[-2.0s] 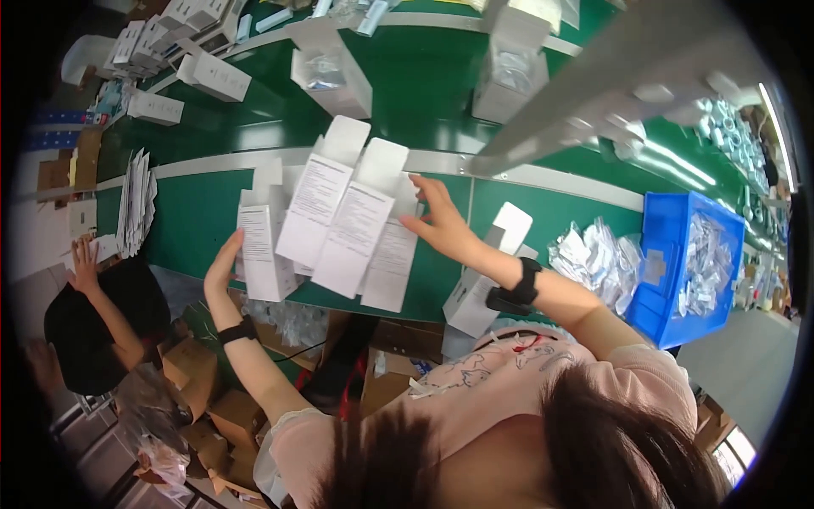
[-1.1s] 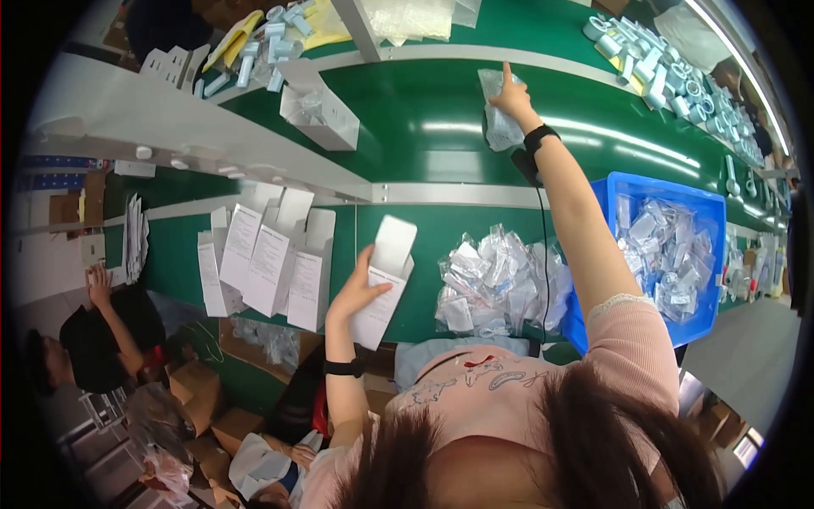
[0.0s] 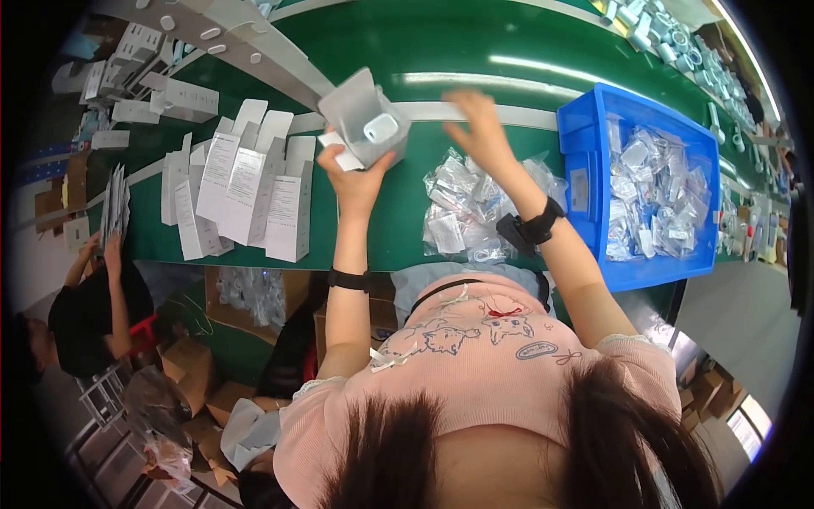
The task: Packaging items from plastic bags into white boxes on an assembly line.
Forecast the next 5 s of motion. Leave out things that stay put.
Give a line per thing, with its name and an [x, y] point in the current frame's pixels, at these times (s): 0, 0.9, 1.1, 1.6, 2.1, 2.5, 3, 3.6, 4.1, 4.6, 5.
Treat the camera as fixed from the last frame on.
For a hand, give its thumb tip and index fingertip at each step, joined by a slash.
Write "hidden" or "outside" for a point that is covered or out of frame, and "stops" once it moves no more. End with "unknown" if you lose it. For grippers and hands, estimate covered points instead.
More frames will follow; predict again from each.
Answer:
white carton: [366, 125] [326, 144] [329, 140] [335, 140] [381, 11] [327, 26] stops
white carton: [290, 210] [290, 210] [290, 210] [288, 206] [354, 213] [356, 215] [365, 208] [388, 126] [399, 109] [389, 97] [395, 122]
bubble-wrapped handheld fan: hidden hidden hidden hidden hidden outside outside [523, 57] [433, 52] [393, 102] [401, 132]
small clear accessory bag: hidden [307, 172] [332, 157] [343, 143] [377, 1] [371, 2] [371, 2] [371, 2] hidden hidden hidden
left hand: [390, 155]/[334, 149] [331, 152]/[327, 151] [333, 153]/[329, 155] [307, 216]/[297, 183] [373, 228]/[360, 187] [367, 192]/[347, 159] [368, 180]/[349, 148] [402, 152]/[373, 108] [430, 134]/[372, 122] [421, 136]/[361, 121] [415, 156]/[387, 124]
right hand: [447, 132]/[450, 102] [367, 164]/[355, 161] [375, 174]/[360, 163] [374, 187]/[363, 117] [391, 66]/[422, 17] [408, 98]/[413, 62] [470, 118]/[468, 102] [520, 49]/[529, 16] [419, 65]/[469, 27] [475, 129]/[484, 108] [487, 183]/[491, 159]

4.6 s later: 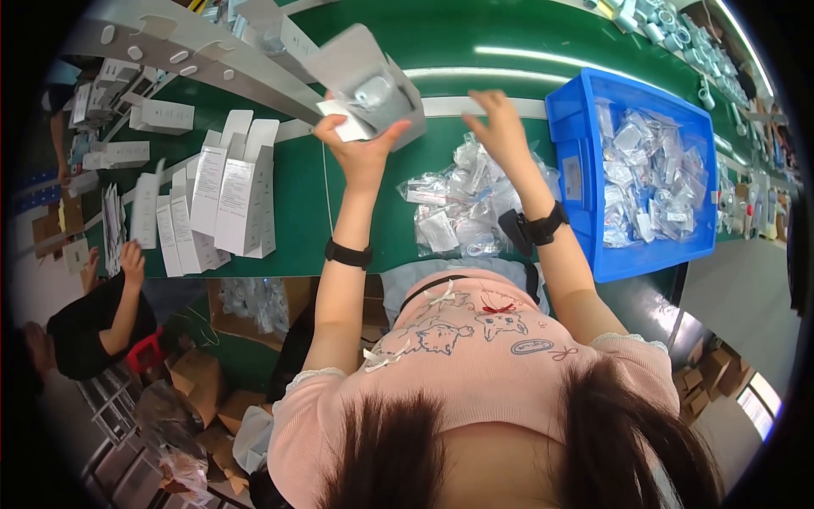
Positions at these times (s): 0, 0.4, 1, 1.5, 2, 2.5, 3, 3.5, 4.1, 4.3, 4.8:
white carton: [369, 92] [375, 118] [370, 120] [355, 117] [362, 116] [341, 17] [302, 38] stops
white carton: [242, 200] [242, 200] [242, 200] [242, 200] [238, 202] [356, 218] [358, 221] [400, 134] [370, 101] [374, 112] [371, 113]
bubble-wrapped handheld fan: [374, 95] [385, 126] [373, 117] hidden hidden hidden hidden hidden hidden hidden hidden
bubble-wrapped handheld fan: hidden hidden hidden hidden hidden outside [509, 48] [446, 47] [380, 106] [380, 116] [372, 106]
small clear accessory bag: hidden [473, 153] [445, 131] [364, 124] [372, 124] [345, 25] [312, 37] [312, 37] hidden hidden hidden
small clear accessory bag: hidden hidden hidden hidden hidden hidden hidden hidden [474, 162] [467, 164] [461, 138]
left hand: [407, 125]/[344, 115] [402, 146]/[370, 117] [369, 128]/[355, 124] [365, 132]/[349, 119] [266, 206]/[242, 170] [373, 238]/[352, 196] [373, 213]/[346, 171] [415, 148]/[374, 103] [407, 128]/[343, 115] [392, 141]/[344, 122] [370, 123]/[358, 120]
right hand: [462, 114]/[470, 92] [479, 165]/[481, 140] [470, 141]/[477, 126] [401, 171]/[376, 149] [394, 168]/[388, 91] [358, 64]/[365, 12] [513, 32]/[529, 9] [464, 16]/[478, 1] [451, 116]/[449, 79] [463, 154]/[453, 136] [463, 138]/[464, 129]

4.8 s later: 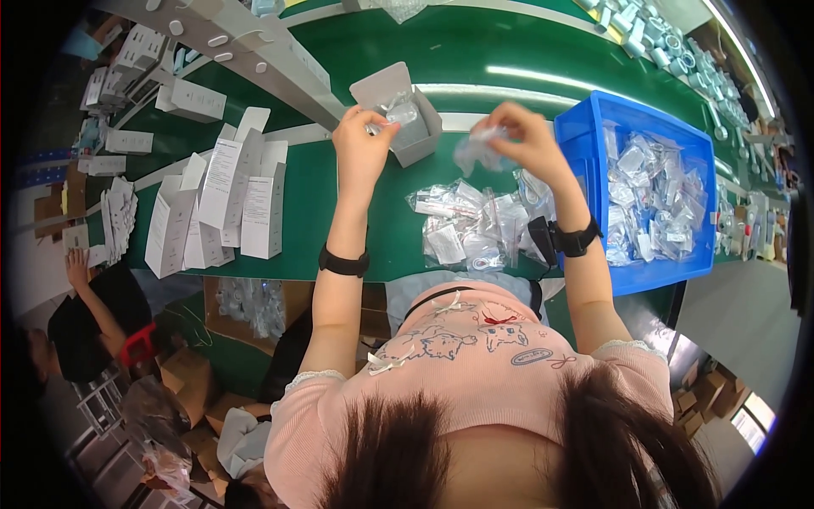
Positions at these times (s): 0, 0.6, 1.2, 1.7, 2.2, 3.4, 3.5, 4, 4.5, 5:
white carton: [401, 117] [391, 110] [395, 100] [400, 63] outside [407, 7] stops
white carton: [228, 179] [228, 179] [227, 175] [313, 208] [359, 216] [361, 162] [361, 164] [343, 169] [365, 217] [473, 189]
small clear accessory bag: [481, 149] [398, 121] [400, 119] [411, 92] [392, 8] hidden hidden hidden hidden hidden
handful of clear accessory bags: hidden hidden hidden hidden hidden [685, 203] [685, 203] [649, 171] [654, 168] [537, 202]
left hand: [393, 128]/[381, 124] [379, 123]/[370, 117] [241, 201]/[213, 173] [336, 246]/[283, 206] [363, 197]/[325, 174] [372, 176]/[323, 142] [373, 175]/[324, 141] [358, 187]/[307, 156] [331, 205]/[335, 172] [460, 156]/[475, 152]
right hand: [483, 149]/[485, 140] [420, 146]/[404, 118] [417, 139]/[411, 81] [418, 123]/[419, 65] [392, 34]/outside [644, 184]/[671, 167] [648, 190]/[678, 175] [646, 162]/[669, 162] [669, 164]/[677, 162] [563, 200]/[568, 185]

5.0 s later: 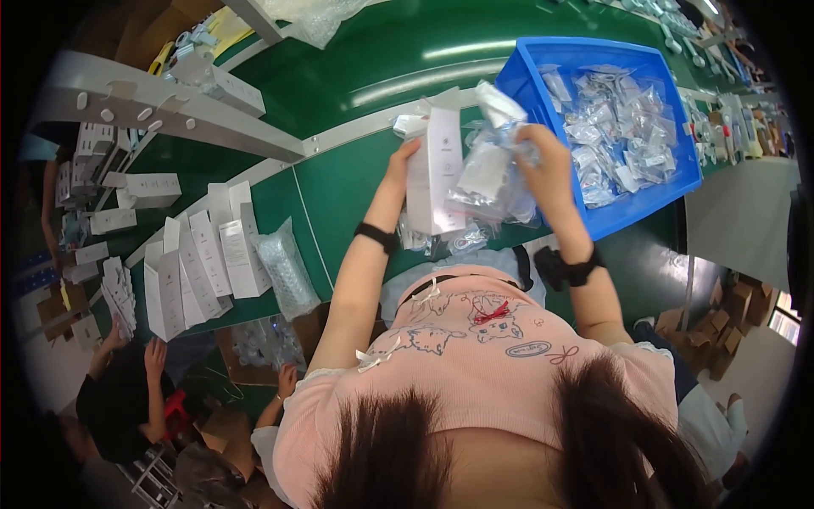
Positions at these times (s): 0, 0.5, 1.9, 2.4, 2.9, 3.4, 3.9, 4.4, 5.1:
white carton: [435, 172] [315, 229] [315, 145] [305, 158] [298, 163] [310, 157] [344, 22] [325, 34] [325, 34]
white carton: [243, 252] [243, 252] [243, 252] [243, 252] [243, 252] [243, 252] [253, 247] [311, 234] [311, 245]
bubble-wrapped handheld fan: [287, 270] [287, 270] [331, 109] [333, 173] [316, 167] hidden hidden hidden hidden
small clear accessory bag: [410, 123] [410, 123] hidden [401, 122] [306, 165] [324, 164] [344, 17] [316, 22] [316, 22]
handful of clear accessory bags: [493, 165] [444, 187] hidden hidden hidden hidden hidden hidden hidden
left hand: [412, 144]/[427, 134] [339, 259]/[291, 190] [374, 169]/[319, 162] [356, 185]/[305, 178] [315, 174]/[305, 180] [322, 187]/[307, 182] [270, 250]/[248, 222] [306, 224]/[267, 215] [300, 226]/[283, 220]
right hand: [521, 155]/[521, 139] [466, 189]/[433, 150] [343, 143]/[343, 100] [413, 131]/[402, 113] [354, 166]/[349, 147] [354, 185]/[334, 122] [365, 64]/[383, 16] [437, 144]/[428, 104] [565, 158]/[584, 121]

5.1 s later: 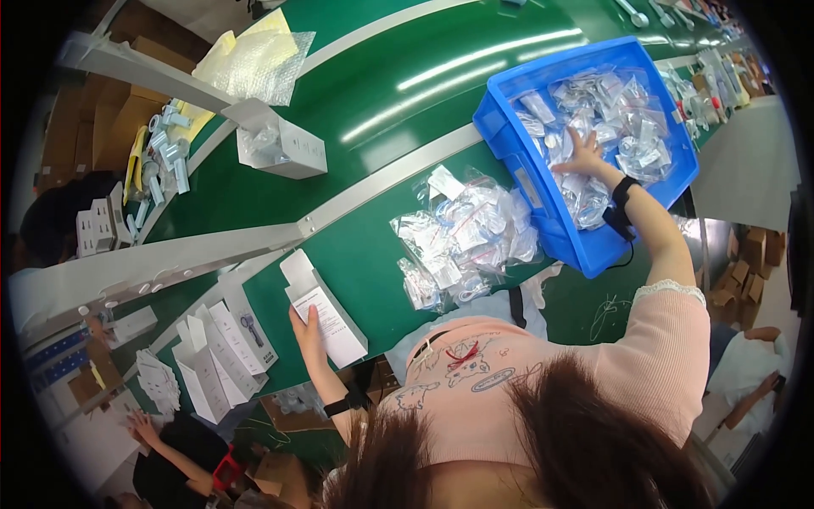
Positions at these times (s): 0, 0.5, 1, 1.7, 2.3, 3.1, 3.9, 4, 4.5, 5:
white carton: [326, 318] [333, 307] [313, 304] [324, 286] [333, 282] [342, 261] [348, 264] [342, 262] [272, 324] [270, 342]
pile of empty white cartons: [223, 354] [223, 354] [223, 354] [223, 354] [223, 354] [223, 354] [242, 352] [240, 354] [249, 342] [214, 361]
handful of clear accessory bags: [588, 134] [579, 122] [396, 218] [418, 228] hidden hidden hidden hidden hidden hidden
left hand: [311, 303]/[294, 296] [334, 308]/[294, 281] [334, 320]/[279, 283] [343, 302]/[293, 265] [354, 294]/[305, 266] [254, 353]/[229, 359] [191, 380]/[190, 374] [191, 383]/[192, 376] [197, 379]/[192, 367] [229, 456]/[150, 398]
right hand: [556, 171]/[570, 126] [566, 136]/[575, 116] [402, 233]/[391, 198] [435, 255]/[403, 239] [401, 273]/[364, 223] [375, 287]/[349, 233] [379, 290]/[357, 234] [376, 289]/[350, 234] [308, 348]/[273, 286] [315, 377]/[274, 302]

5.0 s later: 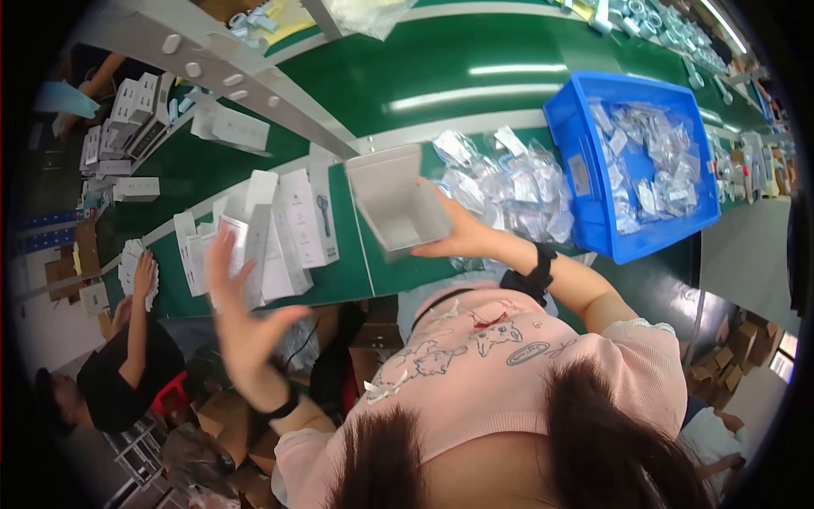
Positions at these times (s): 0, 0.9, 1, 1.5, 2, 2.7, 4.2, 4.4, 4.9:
white carton: [398, 204] [389, 211] [385, 212] [378, 190] [384, 182] [385, 184] [403, 175] [407, 171] [411, 175]
handful of clear accessory bags: hidden hidden hidden hidden hidden [680, 163] [669, 132] [686, 123] [548, 149]
left hand: [310, 315]/[217, 234] [404, 215]/[347, 196] [399, 215]/[343, 200] [391, 199]/[346, 180] [405, 193]/[359, 167] [402, 200]/[360, 159] [425, 199]/[382, 163] [428, 196]/[388, 157] [436, 202]/[396, 163]
right hand: [419, 253]/[410, 172] [476, 238]/[454, 218] [492, 251]/[467, 240] [503, 131]/[501, 116] [482, 148]/[477, 120] [619, 144]/[631, 126] [682, 151]/[683, 141] [700, 151]/[701, 137] [553, 169]/[555, 154]

